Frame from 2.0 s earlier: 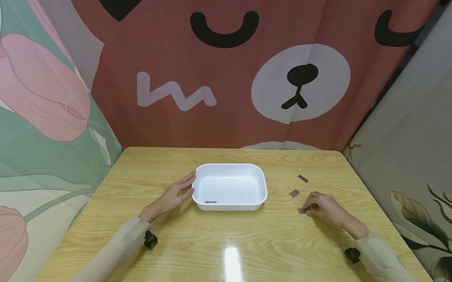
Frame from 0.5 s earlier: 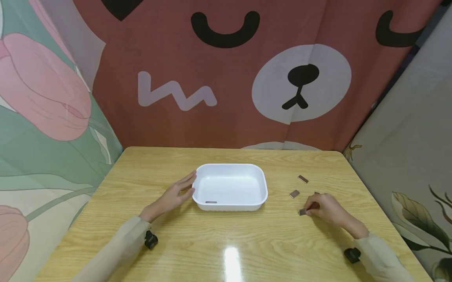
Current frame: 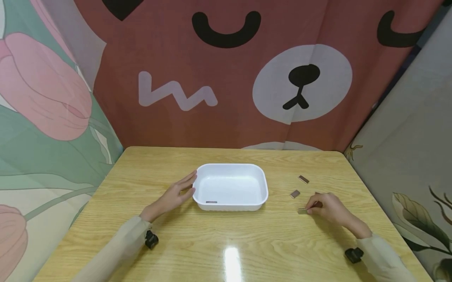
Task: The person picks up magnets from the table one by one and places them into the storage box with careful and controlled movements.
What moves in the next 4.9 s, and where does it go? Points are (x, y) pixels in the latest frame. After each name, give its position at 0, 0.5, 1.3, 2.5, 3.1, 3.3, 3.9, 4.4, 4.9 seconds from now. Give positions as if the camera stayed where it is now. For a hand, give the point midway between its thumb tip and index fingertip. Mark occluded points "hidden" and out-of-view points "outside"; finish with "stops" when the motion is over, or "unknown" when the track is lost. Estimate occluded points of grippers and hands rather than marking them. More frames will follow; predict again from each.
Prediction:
small flat metallic magnet: (302, 211) (301, 210) (298, 209) (291, 202) (289, 198) (288, 195) (286, 193) (282, 191) (279, 190)
right hand: (310, 211) (309, 211) (306, 209) (297, 202) (294, 197) (292, 195) (290, 191) (287, 191) (283, 189)

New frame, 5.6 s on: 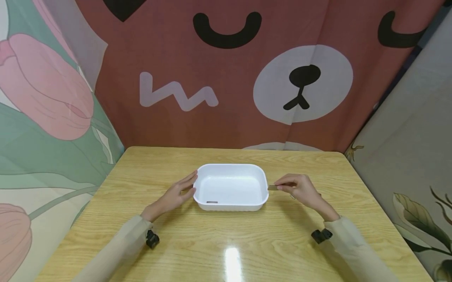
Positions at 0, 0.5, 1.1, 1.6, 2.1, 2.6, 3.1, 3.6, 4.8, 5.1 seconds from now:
small flat metallic magnet: (273, 188) (268, 187) (264, 186) (261, 189) (260, 193) (259, 195) (257, 198) stops
right hand: (278, 187) (274, 187) (270, 186) (266, 189) (264, 192) (263, 194) (259, 196) (257, 197) stops

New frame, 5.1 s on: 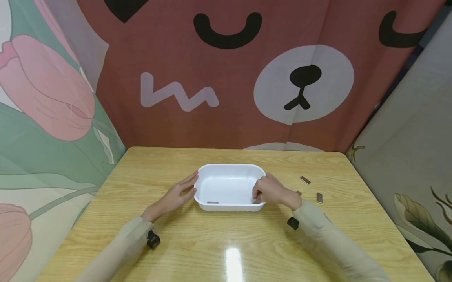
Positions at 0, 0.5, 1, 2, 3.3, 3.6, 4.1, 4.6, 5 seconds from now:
right hand: (257, 199) (257, 199) (257, 199) (255, 197) (258, 192) (258, 191) stops

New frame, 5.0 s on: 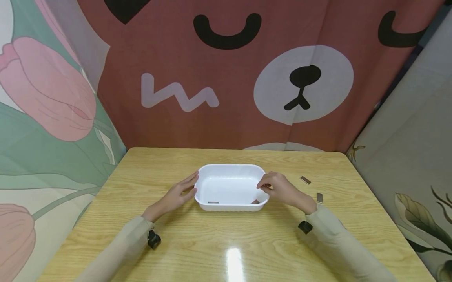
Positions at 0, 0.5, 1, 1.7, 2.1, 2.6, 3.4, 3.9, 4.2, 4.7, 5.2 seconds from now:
right hand: (260, 189) (262, 189) (262, 189) (265, 188) (266, 188) (270, 188) (275, 189) (278, 189) (280, 189) (284, 190) (288, 191)

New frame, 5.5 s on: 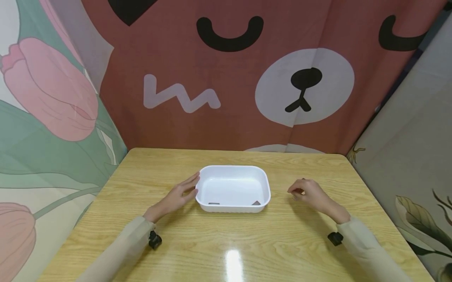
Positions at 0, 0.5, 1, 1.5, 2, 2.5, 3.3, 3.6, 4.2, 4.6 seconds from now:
right hand: (292, 194) (297, 194) (300, 194) (300, 195) (299, 198) (299, 200) stops

